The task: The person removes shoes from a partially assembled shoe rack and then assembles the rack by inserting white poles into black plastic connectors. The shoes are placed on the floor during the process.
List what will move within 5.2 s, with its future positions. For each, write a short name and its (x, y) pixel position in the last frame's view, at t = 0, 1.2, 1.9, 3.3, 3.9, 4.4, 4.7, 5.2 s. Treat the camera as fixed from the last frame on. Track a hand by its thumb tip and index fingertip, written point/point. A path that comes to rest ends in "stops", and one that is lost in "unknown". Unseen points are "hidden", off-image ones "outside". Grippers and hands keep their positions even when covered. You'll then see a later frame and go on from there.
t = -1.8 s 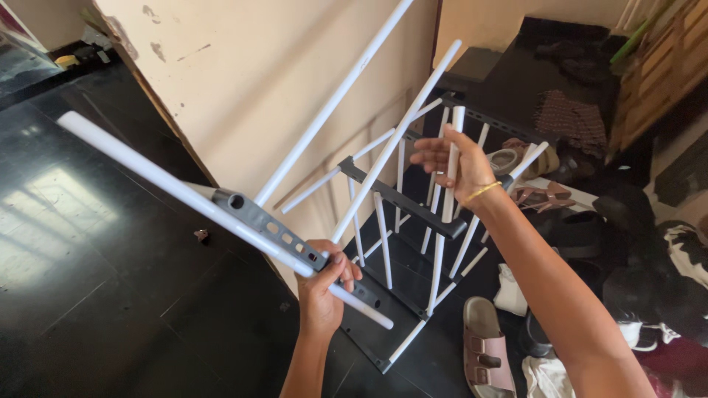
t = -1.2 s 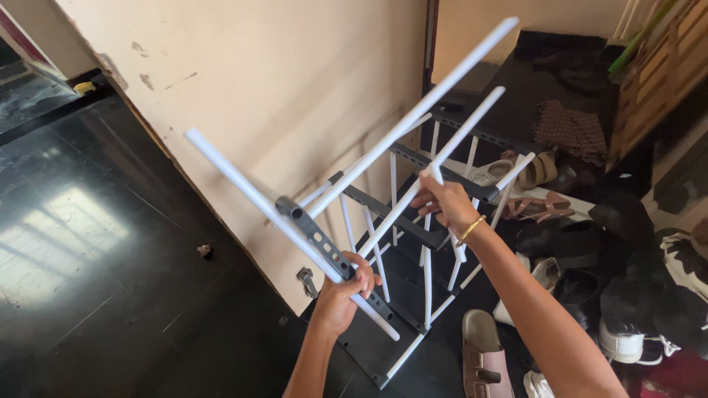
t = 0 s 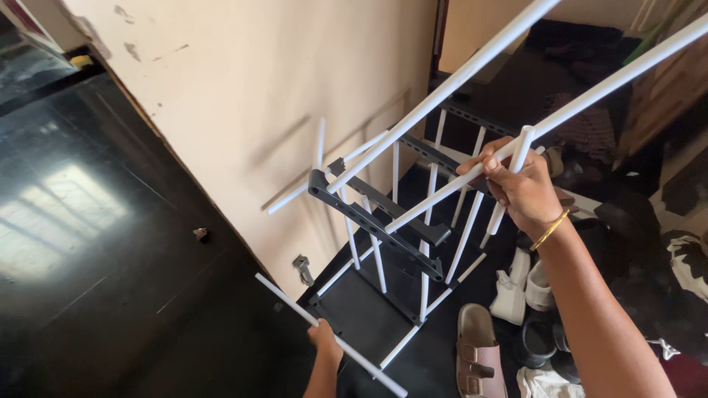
long white pole: (330, 335) (383, 319) (390, 314) (390, 314) (376, 337) (358, 367) stops
short white pole: (510, 180) (500, 201) (418, 274) (434, 342) (428, 359) (405, 339) (366, 337) (370, 329)
black connector with attached white poles: (376, 227) (397, 252) (389, 301) (362, 334) (367, 318) (315, 312) (310, 296) (334, 321)
left hand: (323, 317)/(326, 321) (356, 302)/(358, 304) (362, 231)/(364, 228) (340, 269)/(346, 267) (345, 267)/(351, 263) (410, 276)/(418, 263) (438, 289)/(450, 283) (448, 289)/(454, 279)
right hand: (486, 153)/(484, 160) (471, 183)/(467, 184) (392, 264)/(397, 256) (409, 341)/(409, 321) (413, 361)/(407, 345) (387, 347)/(380, 338) (346, 341)/(351, 316) (352, 327)/(364, 311)

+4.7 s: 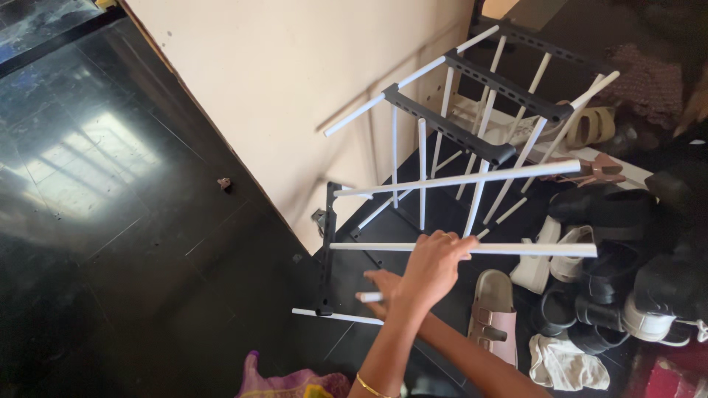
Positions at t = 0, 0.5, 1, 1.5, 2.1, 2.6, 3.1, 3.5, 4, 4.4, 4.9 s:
short white pole: (382, 296) (386, 289) (410, 298) (465, 250) (484, 227) (444, 220) (447, 217) (449, 217) (444, 224) (539, 189) (488, 208)
black connector with attached white poles: (327, 250) (350, 274) (396, 326) (475, 302) (377, 193) (377, 205) (380, 194) (383, 192) (375, 205) (355, 206) (351, 202)
left hand: (460, 252)/(473, 246) (471, 250)/(478, 240) (356, 202)/(367, 204) (288, 212)/(289, 210) (349, 231)/(362, 234) (351, 220)/(352, 215) (382, 221)/(373, 213) (383, 217)/(375, 200) (370, 205)/(375, 198) (361, 209)/(368, 202) (359, 207)/(363, 200)
right hand: (361, 298)/(368, 275) (368, 286)/(381, 271) (400, 322)/(408, 305) (439, 243)/(456, 238) (411, 235)/(437, 215) (391, 221)/(394, 198) (402, 216)/(404, 195) (405, 215)/(406, 192) (404, 217)/(406, 201) (519, 172)/(522, 175) (489, 170)/(476, 169)

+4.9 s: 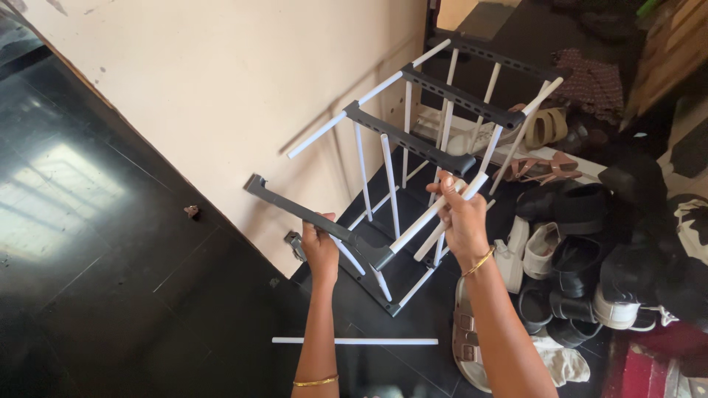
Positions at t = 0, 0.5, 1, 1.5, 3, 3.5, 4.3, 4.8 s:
short white pole: (451, 217) (491, 203) (444, 141) (443, 138) (442, 142) (447, 145) (441, 145) (439, 146)
black connector with attached white poles: (317, 220) (327, 216) (348, 207) (370, 178) stops
left hand: (326, 224)/(329, 217) (334, 220)/(335, 210) (368, 201)/(353, 183) (401, 144)/(392, 145) (413, 152)/(408, 156) (410, 155)/(406, 160) (412, 161)/(410, 162) (409, 161)/(406, 163)
right hand: (448, 179)/(436, 178) (451, 168)/(466, 172) (409, 157)/(405, 129) (419, 147)/(400, 118) (418, 150)/(398, 122) (414, 157)/(399, 124) (417, 164)/(403, 130) (416, 166)/(416, 150)

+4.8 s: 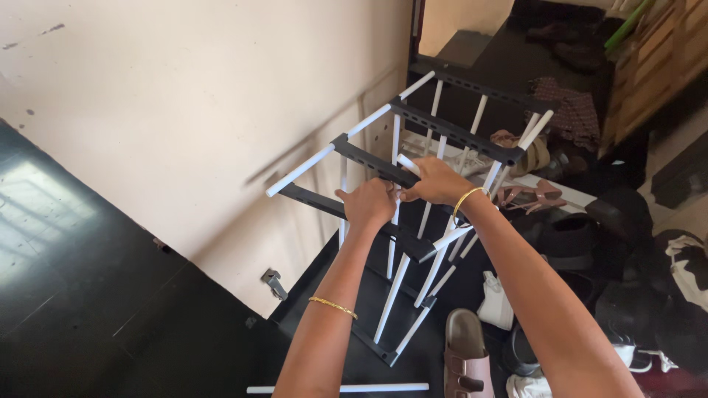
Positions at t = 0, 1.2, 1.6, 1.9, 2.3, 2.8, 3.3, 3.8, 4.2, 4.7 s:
short white pole: (427, 179) (434, 176) (448, 205) (431, 200) (424, 205) (425, 204) (421, 205) (429, 209) (433, 205) (430, 213)
left hand: (396, 194)/(393, 195) (397, 191)/(388, 200) (387, 184)/(393, 162) (380, 182)/(390, 165) (386, 186)/(391, 167) (387, 187)/(389, 168) (387, 187)/(388, 168) (393, 196)/(398, 178) (381, 191)/(394, 174) (380, 193)/(386, 167)
right hand: (403, 200)/(403, 183) (401, 172)/(401, 183) (417, 189)/(405, 185) (402, 186)/(395, 186) (399, 180)/(395, 185) (400, 183)/(396, 185) (397, 180)/(394, 185) (399, 187)/(394, 180) (407, 177)/(399, 178) (397, 197)/(400, 204)

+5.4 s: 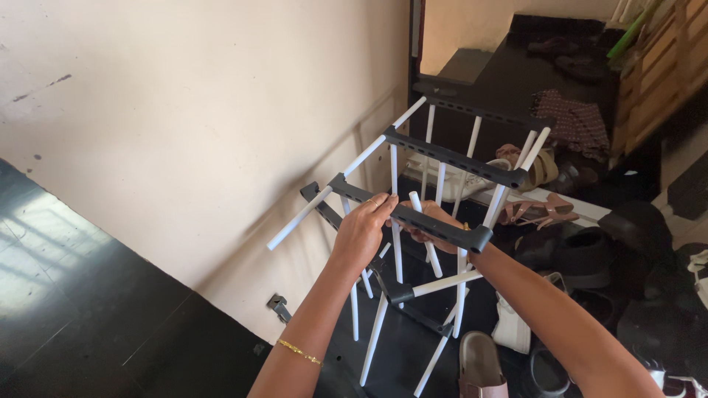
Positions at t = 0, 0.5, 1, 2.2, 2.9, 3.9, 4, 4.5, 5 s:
short white pole: (426, 234) (424, 236) (427, 235) (456, 220) (436, 204) (436, 205) (435, 205) (439, 210) (446, 202)
black connector with attached white poles: (354, 238) (355, 241) (353, 242) (363, 251) (353, 249) (351, 242) (352, 241) (349, 239) (354, 242)
left hand: (374, 217)/(393, 198) (378, 216)/(392, 198) (381, 215)/(395, 198) (391, 226)/(392, 196) (402, 219)/(391, 214) stops
right hand: (401, 219)/(401, 227) (403, 220)/(406, 226) (402, 218)/(402, 223) (410, 215)/(414, 224) (404, 219)/(405, 209) (403, 223)/(402, 214) (402, 222)/(401, 214) (401, 223)/(402, 216) (407, 216)/(408, 194)

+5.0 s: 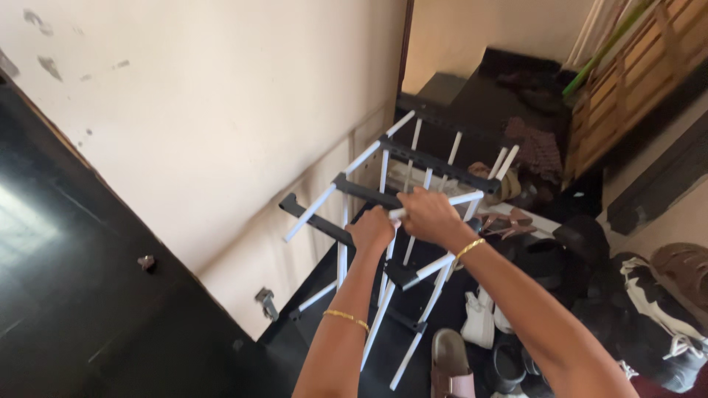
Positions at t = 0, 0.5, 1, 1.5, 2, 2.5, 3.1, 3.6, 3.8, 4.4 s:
short white pole: (437, 205) (439, 212) (436, 211) (422, 203) (423, 205) (526, 232) (450, 300) (439, 283) (442, 284) (446, 280)
black connector with attached white poles: (347, 239) (345, 238) (343, 238) (346, 238) (346, 241) (348, 244) (371, 249) stops
left hand: (395, 220)/(386, 217) (384, 220)/(383, 221) (390, 223)/(388, 224) (401, 222)/(392, 223) (399, 221)/(389, 226) (408, 227)/(392, 237) (434, 242)/(438, 214) (438, 241)/(450, 219) (438, 242)/(451, 220) (431, 246)/(455, 223)
right hand: (401, 216)/(402, 195) (392, 216)/(410, 208) (393, 215)/(406, 209) (378, 208)/(396, 214) (377, 196)/(397, 214) (493, 211)/(483, 200) (438, 308)/(439, 290) (419, 309)/(422, 304) (419, 308)/(422, 305) (419, 313)/(424, 312)

